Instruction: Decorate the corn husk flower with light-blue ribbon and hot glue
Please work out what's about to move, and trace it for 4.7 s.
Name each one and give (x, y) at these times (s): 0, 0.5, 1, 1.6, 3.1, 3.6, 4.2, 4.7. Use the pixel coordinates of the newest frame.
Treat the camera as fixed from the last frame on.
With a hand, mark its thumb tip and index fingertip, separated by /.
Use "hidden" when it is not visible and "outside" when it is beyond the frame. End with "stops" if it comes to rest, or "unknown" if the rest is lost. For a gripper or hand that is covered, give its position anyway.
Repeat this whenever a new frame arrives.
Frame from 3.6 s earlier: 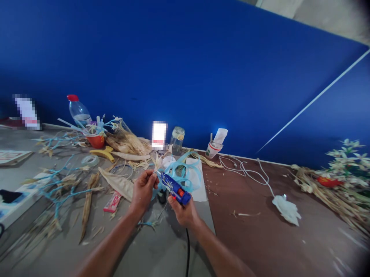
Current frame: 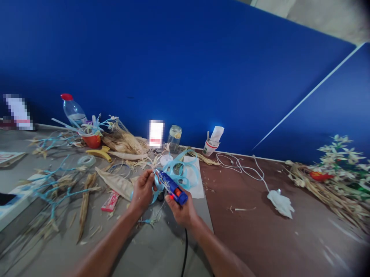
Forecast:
blue hot glue gun: (174, 189) (175, 189) (176, 188) (178, 187) (173, 224) stops
corn husk flower: (153, 164) (153, 164) (153, 164) (154, 163) (160, 165) (166, 168) stops
light-blue ribbon: (175, 168) (175, 167) (175, 167) (175, 166) (168, 172) (169, 178) (169, 180) (171, 168)
right hand: (167, 196)/(170, 198) (167, 196)/(172, 200) (168, 196)/(173, 200) (169, 195)/(172, 199) (165, 178)/(164, 175) (168, 174)/(167, 176) (167, 178)/(165, 178) (162, 173)/(161, 176)

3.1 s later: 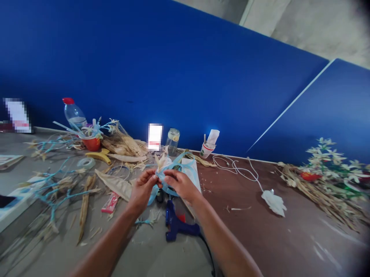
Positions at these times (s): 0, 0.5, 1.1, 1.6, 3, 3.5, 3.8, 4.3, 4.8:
corn husk flower: (160, 165) (166, 169) (167, 171) (166, 170) (160, 173) (158, 172) (161, 172) (162, 172) (157, 172)
light-blue ribbon: (168, 172) (169, 178) (169, 180) (171, 169) stops
right hand: (166, 178)/(164, 175) (168, 175)/(167, 176) (167, 178)/(165, 178) (162, 174)/(161, 176) (161, 178)/(159, 184) (158, 185)/(159, 182) (161, 179)/(162, 183) (163, 178)/(160, 184) (160, 181)/(160, 186)

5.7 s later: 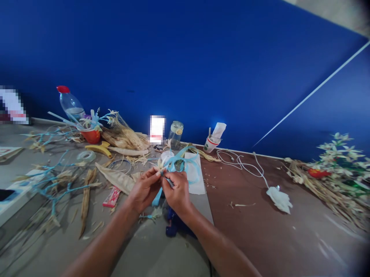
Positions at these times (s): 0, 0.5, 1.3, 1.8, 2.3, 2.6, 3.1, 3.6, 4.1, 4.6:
corn husk flower: (161, 167) (164, 164) (154, 168) (157, 165) (156, 165) (154, 165) (157, 166) stops

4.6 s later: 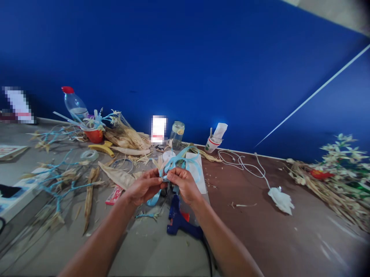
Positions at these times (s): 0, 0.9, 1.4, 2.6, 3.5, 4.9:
corn husk flower: (161, 167) (176, 164) (176, 164) (169, 165) (164, 168) (158, 168)
light-blue ribbon: (170, 165) (169, 168) (168, 168) (168, 173) (172, 165) (169, 166)
left hand: (164, 180)/(166, 176) (171, 179)/(169, 180) (171, 181)/(166, 186) (170, 174)/(166, 178) (167, 174)/(170, 171) (164, 173)/(162, 177)
right hand: (167, 175)/(169, 179) (171, 169)/(173, 174) (170, 169)/(174, 176) (169, 170)/(170, 174) (165, 176)/(165, 181) (160, 184)/(160, 185)

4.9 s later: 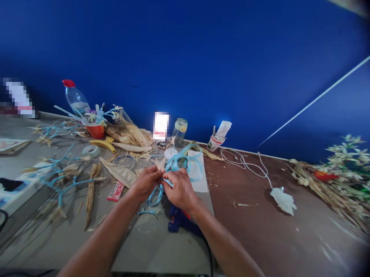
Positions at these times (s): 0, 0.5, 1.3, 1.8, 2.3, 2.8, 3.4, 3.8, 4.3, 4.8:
left hand: (166, 170)/(164, 175) (165, 168)/(164, 172) (168, 172)/(167, 170) (168, 173)/(169, 167) (168, 172)/(166, 171) (165, 167)/(163, 170) (166, 167)/(163, 168) (166, 168)/(165, 168) (161, 168)/(160, 165) (160, 172)/(162, 158)
right hand: (162, 182)/(162, 182) (166, 179)/(163, 180) (169, 173)/(168, 174) (169, 174)/(167, 175) (166, 174)/(167, 174) (169, 173)/(168, 175) (170, 174)/(168, 176) (168, 176)/(166, 178) (168, 172)/(171, 176) (168, 177)/(167, 175)

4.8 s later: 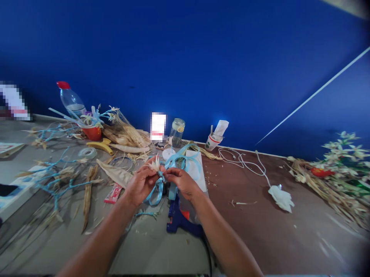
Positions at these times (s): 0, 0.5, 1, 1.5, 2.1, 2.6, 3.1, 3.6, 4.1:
left hand: (157, 173)/(159, 158) (160, 169)/(160, 161) (162, 168)/(161, 168) (160, 168)/(161, 165) (165, 171)/(165, 169) (167, 173)/(161, 172) (164, 174)/(167, 169) (165, 177)/(167, 173) (166, 176)/(163, 178)

